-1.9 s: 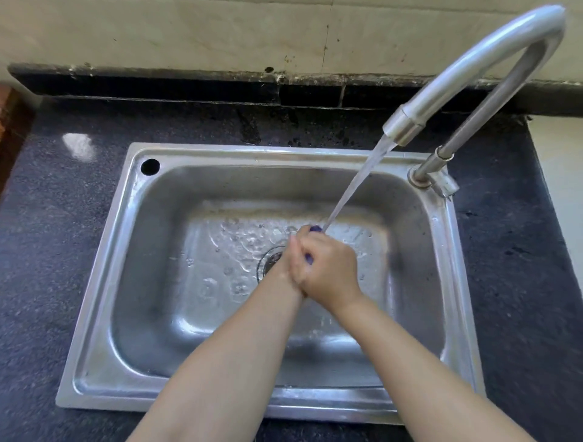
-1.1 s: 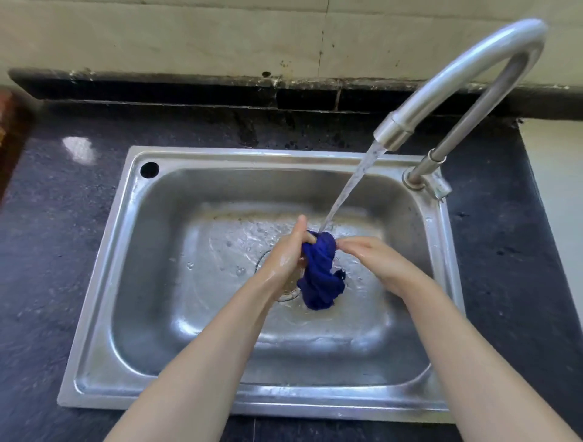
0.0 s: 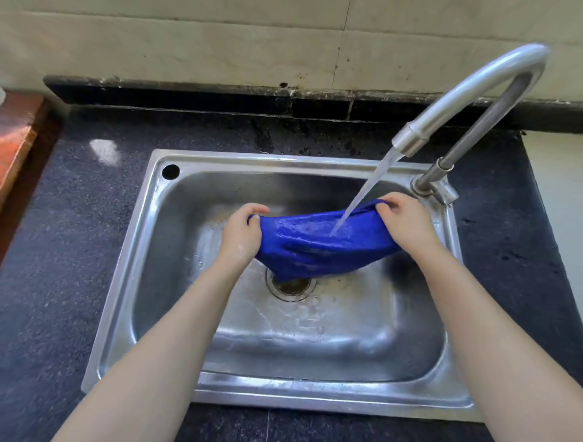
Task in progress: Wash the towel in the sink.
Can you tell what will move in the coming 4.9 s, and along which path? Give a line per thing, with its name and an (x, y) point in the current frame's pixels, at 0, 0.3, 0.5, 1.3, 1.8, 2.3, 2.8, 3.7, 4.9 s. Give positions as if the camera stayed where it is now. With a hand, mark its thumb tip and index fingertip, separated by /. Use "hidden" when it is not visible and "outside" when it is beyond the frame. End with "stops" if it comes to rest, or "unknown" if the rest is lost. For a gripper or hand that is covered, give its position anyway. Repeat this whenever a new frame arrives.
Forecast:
blue towel: (326, 243) (338, 239) (326, 237) (336, 241) (342, 240) (357, 241) (344, 261) (364, 308) (364, 284)
metal faucet handle: (446, 194) (446, 194) (446, 194) (446, 194) (446, 194) (450, 194) (463, 192) stops
left hand: (252, 219)/(269, 213) (298, 229)/(292, 220) (271, 237)/(272, 232) (338, 199)/(345, 210) (337, 212)/(348, 214) (351, 211)/(357, 223) (332, 217)/(370, 234) (334, 288)/(355, 262) (363, 267)/(356, 268)
right hand: (379, 204)/(373, 203) (393, 185)/(381, 179) (363, 200)/(356, 197) (347, 220)/(330, 209) (407, 242)/(401, 230) (464, 180)/(455, 194) (314, 285)/(338, 200) (375, 265)/(368, 235) (322, 272)/(340, 268)

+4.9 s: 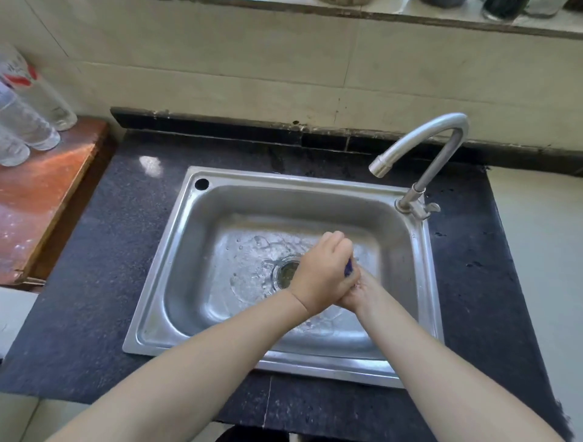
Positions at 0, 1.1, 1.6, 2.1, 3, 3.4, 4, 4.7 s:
blue towel: (349, 267) (336, 269) (334, 282) (337, 278) (337, 276) (337, 253) (311, 292) (260, 252)
left hand: (350, 257)/(344, 257) (331, 292)/(332, 287) (327, 300)/(327, 297) (329, 298)/(326, 291) (313, 269)/(324, 257) (346, 280)/(351, 258) (291, 281)/(300, 273) (255, 230)/(257, 220)
right hand: (319, 253)/(332, 255) (330, 246)/(317, 235) (322, 261)/(322, 263) (340, 276)/(337, 264) (318, 297)/(321, 281) (360, 253)/(343, 239) (314, 308)/(317, 305) (258, 259)/(264, 259)

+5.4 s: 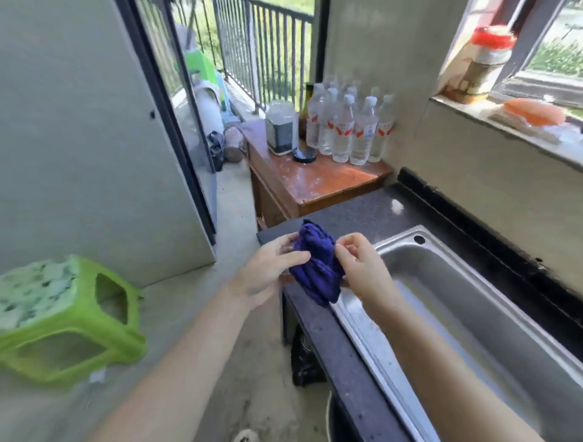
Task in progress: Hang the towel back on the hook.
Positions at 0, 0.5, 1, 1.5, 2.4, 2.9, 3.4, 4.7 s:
blue towel: (317, 262) (67, 251) (40, 188) (56, 120) outside outside outside outside
left hand: (310, 258)/(315, 239) (48, 245)/(80, 229) (9, 177)/(15, 173) outside/(13, 85) outside outside outside outside
right hand: (333, 246)/(333, 250) (97, 196)/(91, 197) (55, 172)/(59, 178) (101, 125)/(112, 133) outside outside outside outside

